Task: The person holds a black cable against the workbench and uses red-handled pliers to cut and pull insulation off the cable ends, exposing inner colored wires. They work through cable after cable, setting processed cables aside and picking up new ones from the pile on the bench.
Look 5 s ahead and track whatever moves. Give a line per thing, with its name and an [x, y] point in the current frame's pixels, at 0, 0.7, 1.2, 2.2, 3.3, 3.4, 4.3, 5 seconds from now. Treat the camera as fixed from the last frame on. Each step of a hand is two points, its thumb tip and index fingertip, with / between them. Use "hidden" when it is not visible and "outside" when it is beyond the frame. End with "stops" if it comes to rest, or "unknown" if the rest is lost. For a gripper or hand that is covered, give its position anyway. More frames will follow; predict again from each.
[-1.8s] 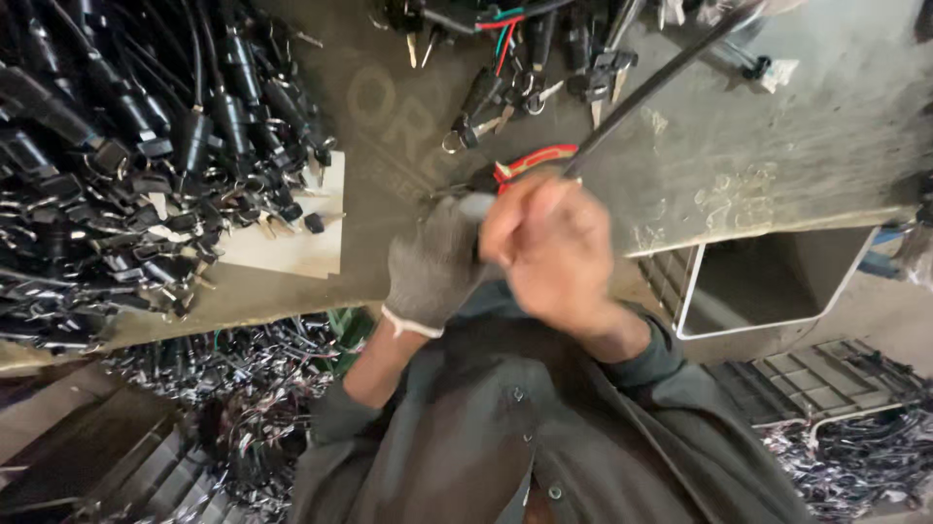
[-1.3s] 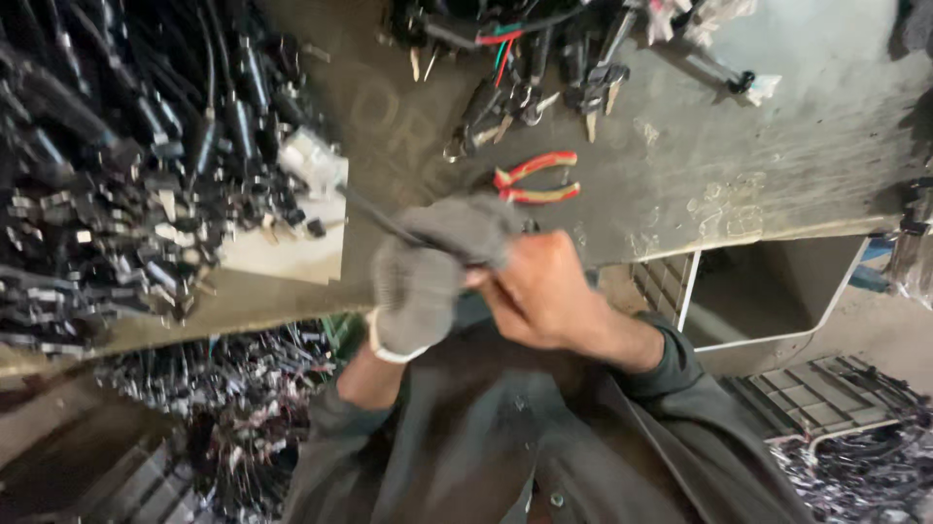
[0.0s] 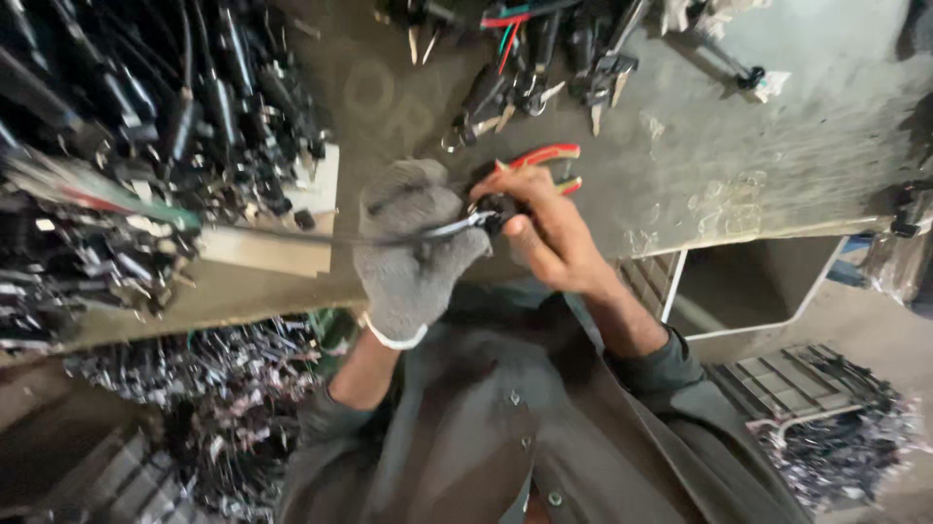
red and yellow pliers: [525, 162] [525, 162] [525, 162] [525, 162] [516, 238] [513, 231] [518, 236] [514, 259]
black ignition switch with cable: [437, 231] [476, 163] [453, 196] [478, 162] [505, 237] [499, 235] [503, 205] [517, 251]
left hand: [489, 236]/[469, 211] [480, 248]/[437, 176] [494, 257]/[499, 205] [483, 232]/[484, 180] [453, 254]/[454, 202] [456, 269]/[455, 197] [469, 239]/[457, 199] [492, 313]/[498, 233]
right hand: [508, 224]/[497, 188] [504, 216]/[495, 176] [498, 243]/[474, 223] [508, 200]/[508, 173] [469, 216]/[527, 218] [467, 224]/[518, 214] [511, 238]/[524, 222] [456, 250]/[498, 230]

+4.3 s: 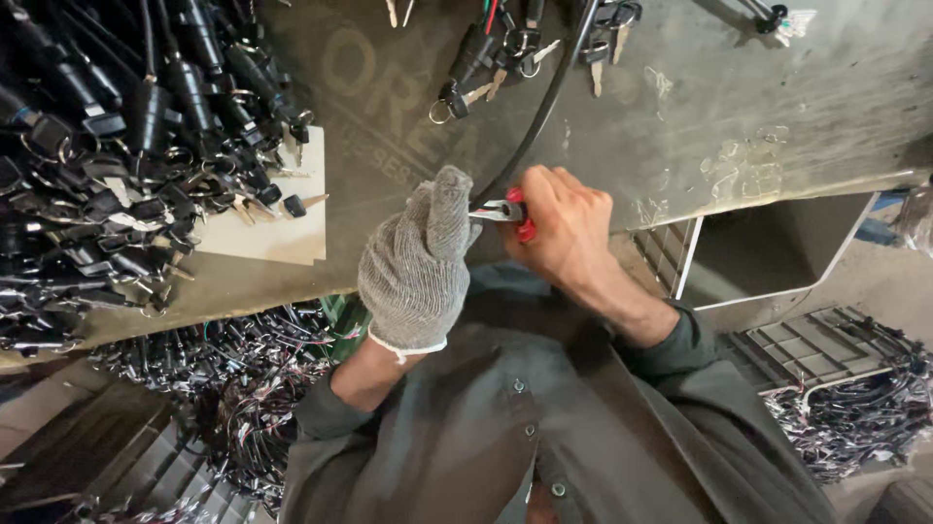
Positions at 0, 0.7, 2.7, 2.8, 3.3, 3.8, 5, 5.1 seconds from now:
red and yellow pliers: [516, 213] [512, 238] [495, 142] stops
black ignition switch with cable: [499, 180] [514, 229] hidden hidden hidden hidden hidden hidden
black ignition switch with cable: hidden hidden hidden hidden [602, 116] [450, 234] [478, 240] [436, 167]
left hand: [466, 218]/[448, 176] [491, 295]/[493, 210] [333, 124]/[239, 51] [358, 148]/[288, 94] [490, 212]/[506, 204] [367, 209]/[410, 196] [460, 248]/[493, 241] [439, 230]/[466, 212]
right hand: [512, 214]/[525, 197] [453, 230]/[496, 207] outside [561, 61]/[525, 41] [529, 202]/[496, 205] [471, 249]/[457, 212] [669, 107]/outside [487, 182]/[436, 142]

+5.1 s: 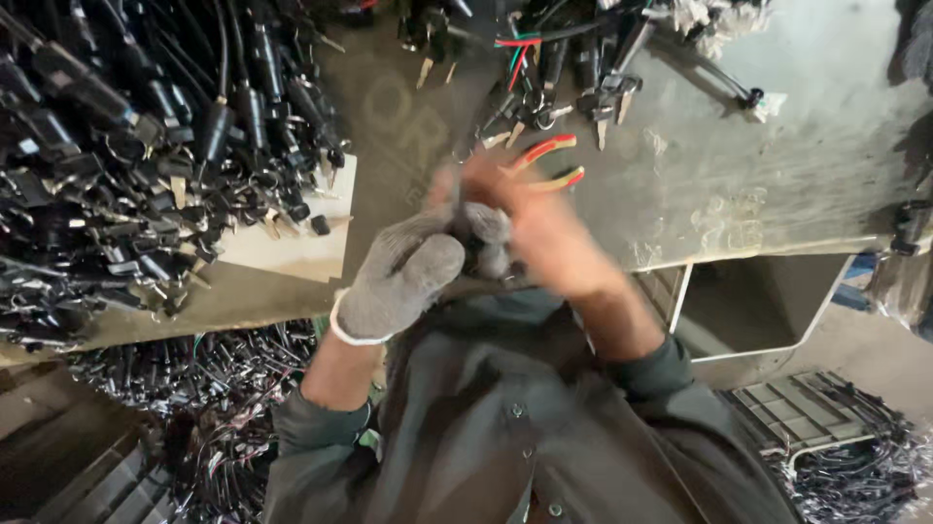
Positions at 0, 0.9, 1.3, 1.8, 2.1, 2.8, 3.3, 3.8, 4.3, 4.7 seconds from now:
red and yellow pliers: [531, 163] [531, 163] [531, 163] [531, 163] [531, 163] [558, 212] [522, 229] [526, 241] [516, 250] [526, 246]
black ignition switch with cable: [461, 196] [448, 238] [454, 211] [464, 291] [500, 182] [499, 217] [502, 245] [509, 239] [507, 212] [518, 244]
left hand: [461, 251]/[485, 238] [504, 259]/[487, 216] [507, 253]/[503, 211] [509, 296]/[516, 266] [491, 229]/[497, 196] [461, 254]/[482, 217] [495, 275]/[479, 194] [491, 273]/[456, 217] [478, 250]/[456, 196] [497, 300]/[501, 222]
right hand: [503, 215]/[463, 175] [513, 253]/[503, 217] [513, 243]/[500, 240] [520, 293]/[480, 273] [515, 221]/[512, 188] [521, 238]/[524, 223] [489, 226]/[515, 211] [504, 239]/[528, 223] [490, 262]/[515, 229] [482, 252]/[514, 227]

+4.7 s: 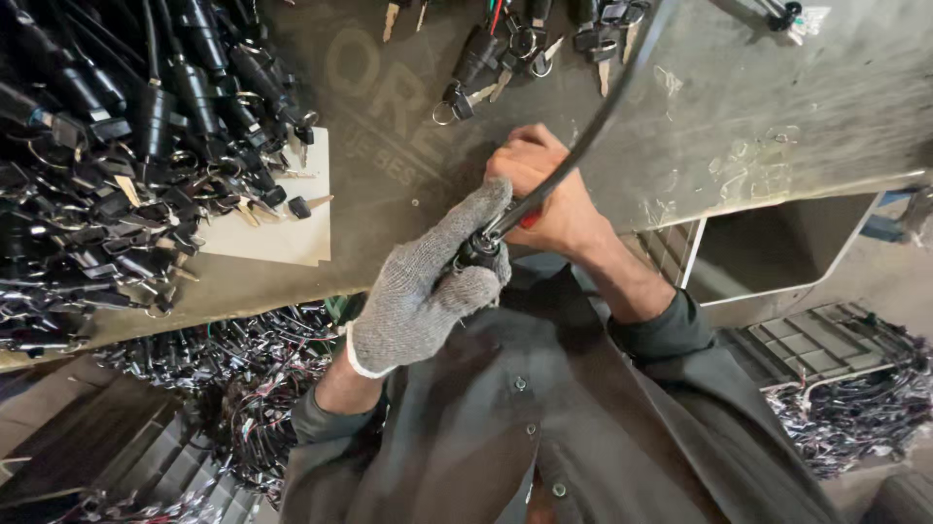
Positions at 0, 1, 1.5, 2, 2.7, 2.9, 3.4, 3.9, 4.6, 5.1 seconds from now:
red and yellow pliers: [522, 215] [514, 132] stops
black ignition switch with cable: [510, 218] [331, 104] hidden hidden hidden hidden hidden hidden hidden hidden
black ignition switch with cable: hidden hidden [475, 225] [433, 195] [486, 246] [435, 172] [433, 241] [448, 204] [437, 265] [396, 145]
left hand: [491, 282]/[490, 195] [393, 147]/[346, 81] [494, 195]/[511, 187] [427, 213]/[443, 188] [501, 243]/[505, 234] [446, 201]/[448, 189] [488, 239]/[464, 216] [485, 226]/[486, 188] [500, 288]/[504, 248] [416, 177]/[427, 139]
right hand: [476, 222]/[509, 193] [459, 86]/[413, 70] [455, 309]/[426, 288] [479, 236]/[470, 196] [897, 220]/[781, 198] [472, 195]/[454, 158] [496, 221]/[490, 173] [502, 213]/[486, 176] [506, 282]/[468, 271] [473, 210]/[506, 131]

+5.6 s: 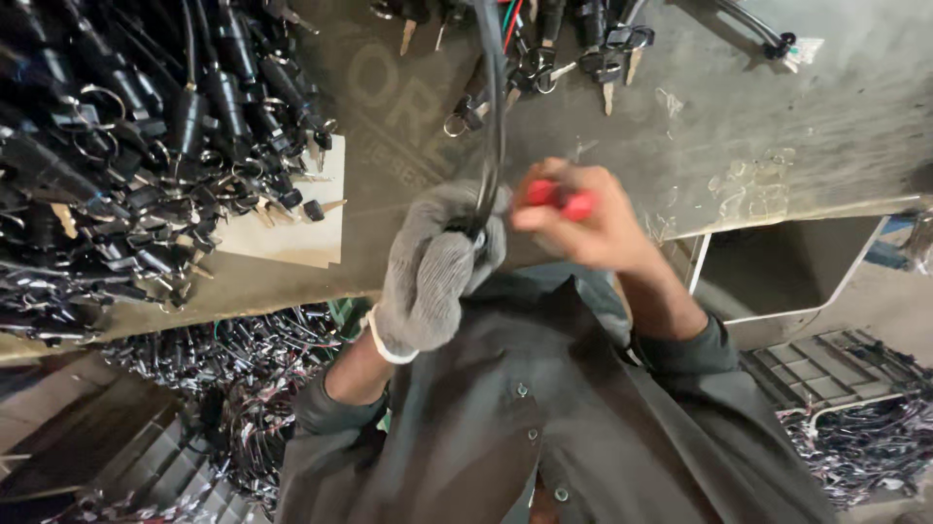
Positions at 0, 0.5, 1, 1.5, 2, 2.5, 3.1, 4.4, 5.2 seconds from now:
red and yellow pliers: [561, 198] [520, 218] [525, 222] [508, 217] [501, 200] [520, 148] stops
black ignition switch with cable: [485, 204] [495, 218] [493, 191] [493, 194] [487, 173] hidden hidden hidden hidden
black ignition switch with cable: hidden hidden hidden hidden hidden hidden [413, 164] [543, 271] [431, 193]
left hand: [463, 246]/[488, 198] [485, 281]/[466, 180] [474, 233]/[444, 196] [482, 256]/[458, 182] [473, 235]/[442, 165] [379, 165]/[284, 81] [418, 315]/[426, 310] [575, 306]/[589, 281] [466, 201]/[452, 166]
right hand: [530, 224]/[536, 201] [502, 210]/[514, 183] [525, 228]/[534, 203] [491, 228]/[512, 202] [480, 205]/[500, 172] [547, 43]/[516, 8] [533, 134]/[578, 45] [653, 310]/[579, 246] [482, 222]/[477, 180]

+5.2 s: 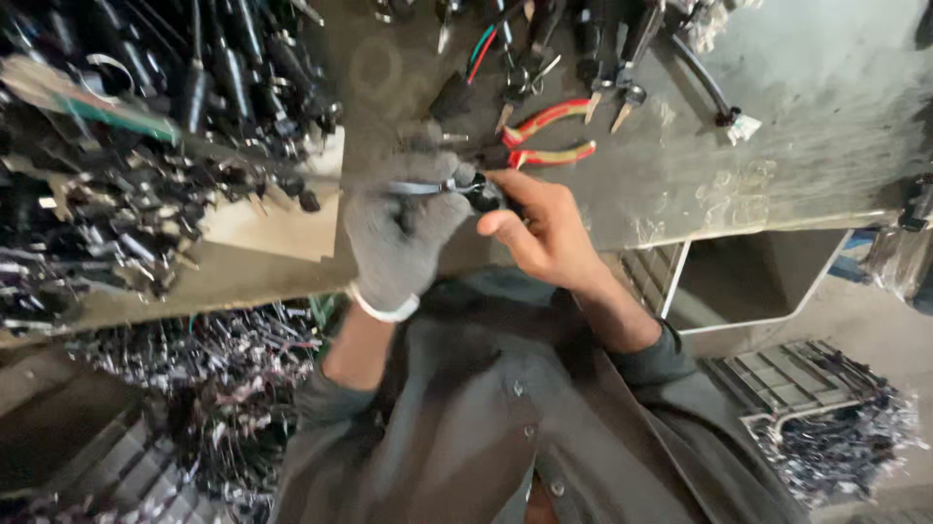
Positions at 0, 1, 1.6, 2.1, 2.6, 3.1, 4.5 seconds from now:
red and yellow pliers: [522, 147] [522, 147] [522, 147] [522, 147] [514, 147] [518, 192] [517, 230]
black ignition switch with cable: [430, 188] [437, 198] [471, 197] [450, 217] [429, 147] [502, 212] [505, 187]
left hand: [467, 197]/[454, 162] [486, 221]/[463, 184] [497, 234]/[500, 179] [493, 255]/[498, 237] [432, 193]/[445, 176] [456, 229]/[473, 175] [465, 230]/[462, 192]
right hand: [479, 220]/[474, 178] [493, 216]/[488, 177] [502, 229]/[498, 231] [505, 256]/[465, 218] [491, 196]/[520, 128] [504, 204]/[504, 169] [491, 240]/[519, 220]

